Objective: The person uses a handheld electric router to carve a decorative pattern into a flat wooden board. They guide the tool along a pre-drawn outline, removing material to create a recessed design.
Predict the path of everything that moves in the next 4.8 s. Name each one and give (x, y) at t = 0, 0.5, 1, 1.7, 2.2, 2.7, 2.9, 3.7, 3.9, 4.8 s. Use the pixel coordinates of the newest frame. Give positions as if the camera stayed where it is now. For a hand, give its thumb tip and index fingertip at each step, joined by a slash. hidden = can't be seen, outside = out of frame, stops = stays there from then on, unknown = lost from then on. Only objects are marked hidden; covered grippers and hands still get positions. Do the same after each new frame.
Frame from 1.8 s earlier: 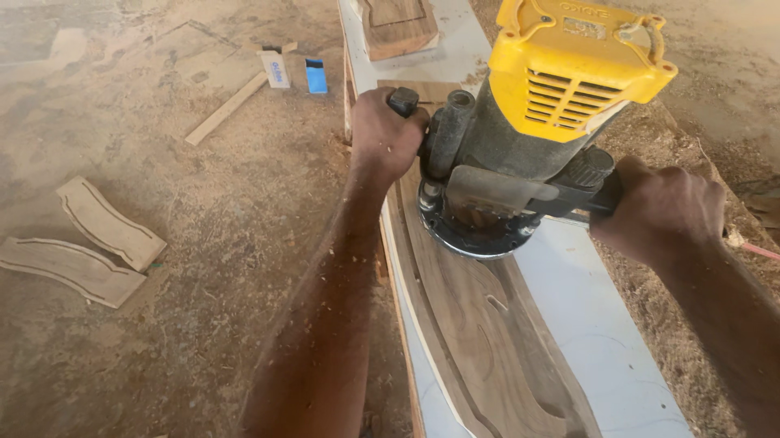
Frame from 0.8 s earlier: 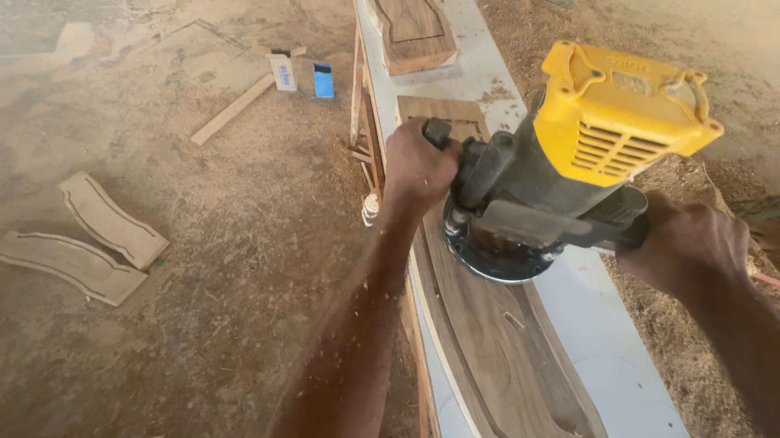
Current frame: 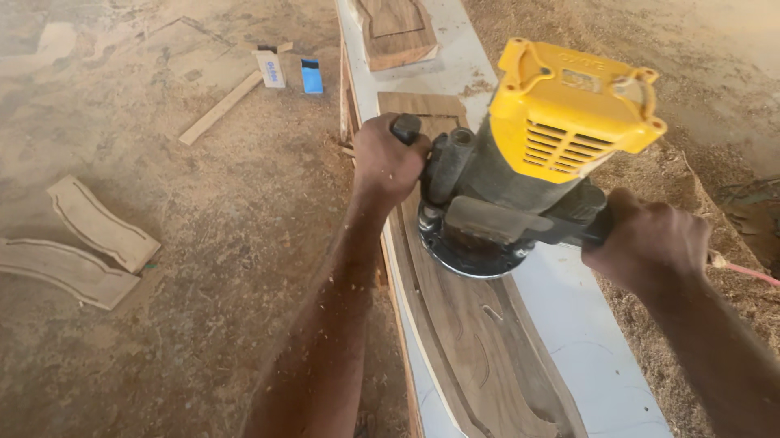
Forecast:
yellow and black electric router: (528, 162) (522, 168) (527, 185) (537, 176) (519, 159) (514, 157) (534, 196) (560, 201) (556, 199) (522, 163)
left hand: (420, 141)/(413, 149) (422, 147)/(415, 150) (426, 163)/(418, 169) (429, 154)/(421, 154) (420, 137)/(410, 142) (417, 136)/(408, 142) (422, 166)/(416, 164) (440, 166)/(431, 158) (441, 166)/(434, 160) (423, 143)/(414, 135)
right hand: (600, 221)/(617, 228) (598, 231)/(617, 235) (603, 252)/(625, 253) (612, 231)/(631, 241) (595, 222)/(613, 231) (588, 231)/(605, 226) (612, 253)/(631, 257) (636, 257)/(649, 260) (630, 270)/(653, 272) (597, 234)/(613, 228)

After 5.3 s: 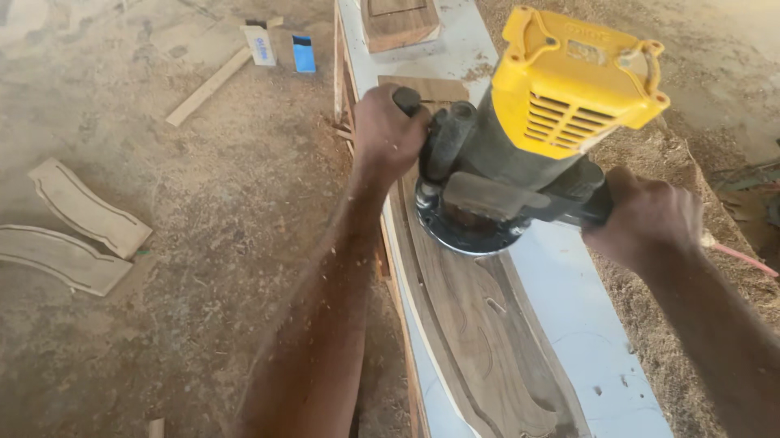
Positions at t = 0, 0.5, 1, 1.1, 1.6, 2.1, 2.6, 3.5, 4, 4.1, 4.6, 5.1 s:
yellow and black electric router: (523, 135) (527, 141) (517, 118) (513, 115) (504, 106) (501, 109) (506, 120) (506, 144) (503, 152) (508, 155) (526, 118) (522, 109)
left hand: (420, 111)/(410, 110) (421, 113)/(411, 112) (416, 94)/(406, 99) (414, 90)/(403, 95) (409, 81)/(399, 89) (404, 84)/(395, 90) (409, 94)/(398, 97) (403, 112)/(395, 112) (400, 118)/(392, 119) (403, 121)/(395, 120) (417, 90)/(409, 92) (412, 82)/(403, 86)
right hand: (595, 208)/(613, 205) (595, 209)/(616, 209) (596, 186)/(616, 195) (588, 191)/(609, 189) (575, 191)/(599, 180) (578, 189)/(595, 184) (582, 195)/(602, 193) (580, 217)/(600, 204) (583, 206)/(596, 200) (585, 211)/(601, 200) (597, 189)/(625, 188) (602, 192)/(622, 183)

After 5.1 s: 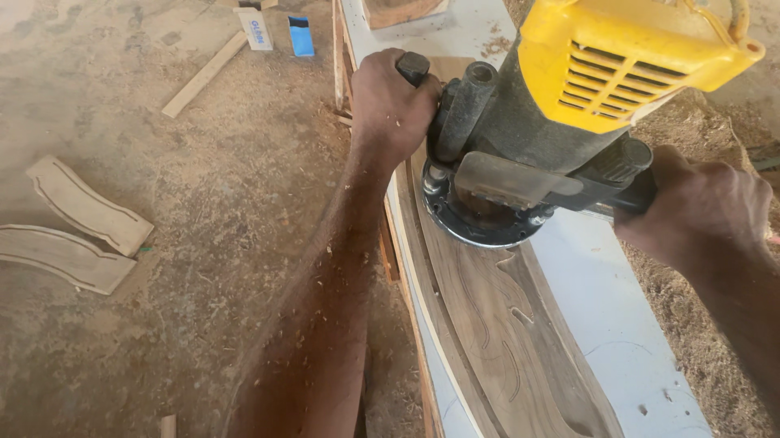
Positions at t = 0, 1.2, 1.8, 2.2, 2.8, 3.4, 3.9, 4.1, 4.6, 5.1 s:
yellow and black electric router: (553, 109) (532, 101) (529, 102) (535, 110) (535, 105) (530, 99) (524, 99) (521, 99) (489, 109) (496, 121)
left hand: (429, 80)/(419, 85) (414, 76)/(406, 87) (413, 78)/(405, 86) (419, 77)/(408, 88) (416, 80)/(411, 90) (411, 77)/(403, 88) (406, 81)/(400, 92) (403, 81)/(397, 94) (384, 91)/(383, 99) (396, 88)/(393, 94)
right hand: (639, 199)/(663, 189) (618, 195)/(640, 170) (615, 191)/(635, 179) (621, 212)/(645, 188) (619, 193)/(642, 176) (615, 188)/(633, 164) (612, 183)/(626, 163) (608, 189)/(620, 162) (588, 197)/(593, 150) (599, 201)/(609, 185)

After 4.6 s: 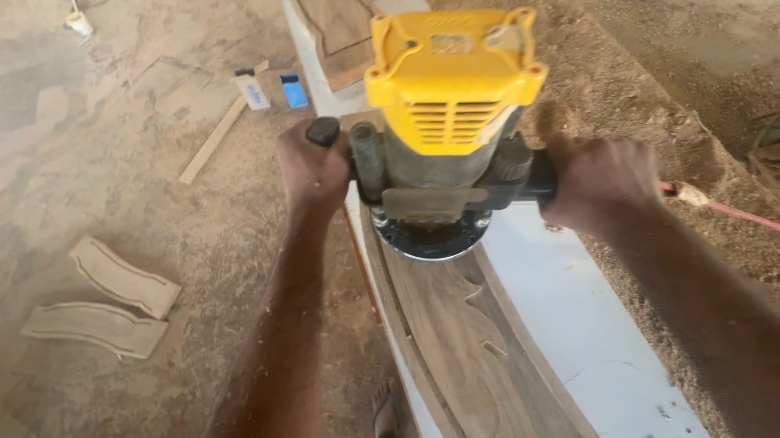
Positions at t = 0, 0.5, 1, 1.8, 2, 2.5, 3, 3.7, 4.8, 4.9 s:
yellow and black electric router: (442, 140) (450, 150) (499, 147) (512, 135) (512, 141) (524, 161) (510, 141) (510, 155) (531, 128) (531, 127)
left hand: (342, 140)/(343, 148) (352, 136)/(350, 142) (377, 140)/(371, 139) (390, 132)/(383, 131) (392, 134)/(384, 132) (399, 145)/(393, 144) (398, 129)/(392, 132) (393, 143)/(386, 145) (403, 121)/(395, 121) (402, 122)/(394, 122)
right hand: (557, 207)/(554, 161) (568, 210)/(575, 193) (599, 206)/(609, 190) (608, 194)/(626, 181) (601, 197)/(624, 186) (616, 229)/(637, 208) (609, 189)/(632, 198) (605, 210)/(632, 208) (625, 203)/(651, 176) (625, 187)/(647, 177)

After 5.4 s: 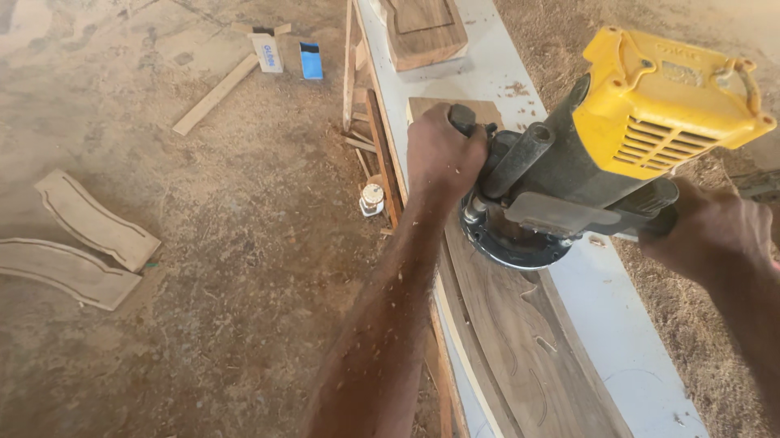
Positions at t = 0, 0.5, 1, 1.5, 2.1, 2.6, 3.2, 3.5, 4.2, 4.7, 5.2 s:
yellow and black electric router: (589, 152) (581, 152) (578, 143) (569, 125) (561, 120) (556, 123) (540, 126) (548, 130) (561, 137) (566, 146) (570, 162)
left hand: (480, 128)/(465, 126) (482, 122)/(470, 118) (481, 112)/(471, 112) (478, 99)/(466, 96) (468, 97)/(458, 96) (454, 99)/(447, 105) (450, 99)/(441, 106) (459, 98)/(450, 105) (478, 95)/(463, 105) (484, 103)/(471, 110) (493, 109)/(480, 115)
right hand: (649, 231)/(668, 201) (651, 226)/(680, 234) (643, 226)/(670, 228) (640, 206)/(665, 208) (631, 210)/(654, 200) (623, 184)/(644, 190) (611, 211)/(626, 193) (614, 210)/(636, 203) (627, 226)/(649, 229) (640, 245)/(659, 256) (639, 260)/(655, 271)

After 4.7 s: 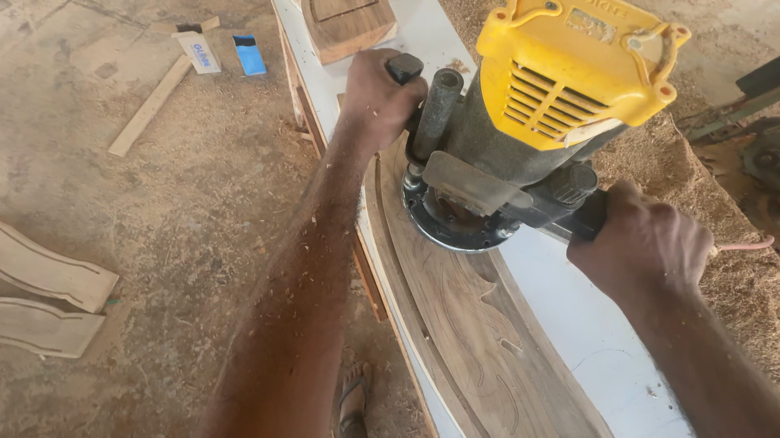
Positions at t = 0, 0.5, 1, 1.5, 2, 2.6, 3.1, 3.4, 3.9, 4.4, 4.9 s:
yellow and black electric router: (509, 124) (515, 140) (517, 150) (509, 160) (520, 140) (530, 146) (516, 149) (508, 139) (474, 132) (458, 130) (469, 141)
left hand: (418, 88)/(406, 98) (427, 95)/(416, 102) (420, 104)/(412, 112) (411, 114)/(396, 119) (417, 107)/(409, 111) (423, 113)/(414, 115) (406, 121)/(398, 123) (399, 114)/(388, 119) (382, 107)/(371, 118) (372, 102)/(357, 114) (379, 110)/(368, 122)
right hand: (596, 215)/(616, 224) (596, 231)/(613, 240) (596, 239)/(612, 247) (592, 243)/(614, 253) (592, 223)/(619, 224) (609, 225)/(627, 237) (593, 218)/(618, 233) (586, 216)/(613, 227) (562, 207)/(585, 210) (554, 213)/(575, 199) (560, 216)/(576, 208)

